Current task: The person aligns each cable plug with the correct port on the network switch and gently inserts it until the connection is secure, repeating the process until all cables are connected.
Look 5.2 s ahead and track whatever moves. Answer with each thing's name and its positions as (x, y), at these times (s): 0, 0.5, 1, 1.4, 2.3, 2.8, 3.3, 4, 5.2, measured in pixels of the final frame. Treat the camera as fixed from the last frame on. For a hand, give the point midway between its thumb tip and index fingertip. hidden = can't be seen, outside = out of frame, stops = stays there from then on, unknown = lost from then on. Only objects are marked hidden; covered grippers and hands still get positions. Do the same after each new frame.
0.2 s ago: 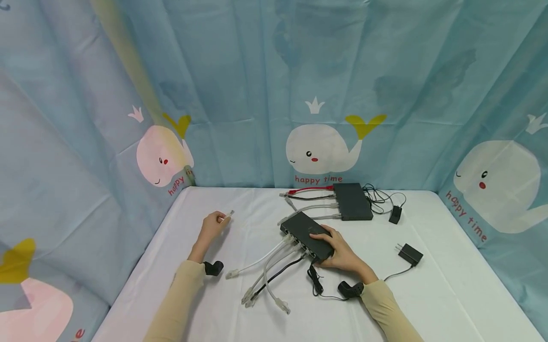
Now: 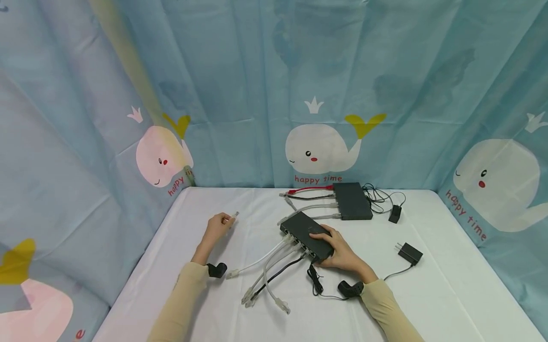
white ethernet cable: (230, 221) (246, 224) (258, 227) (266, 230) (265, 251) stops
left hand: (226, 221) (243, 224) (255, 227) (263, 230) (273, 240) (273, 242) (272, 243) (278, 238) (280, 235)

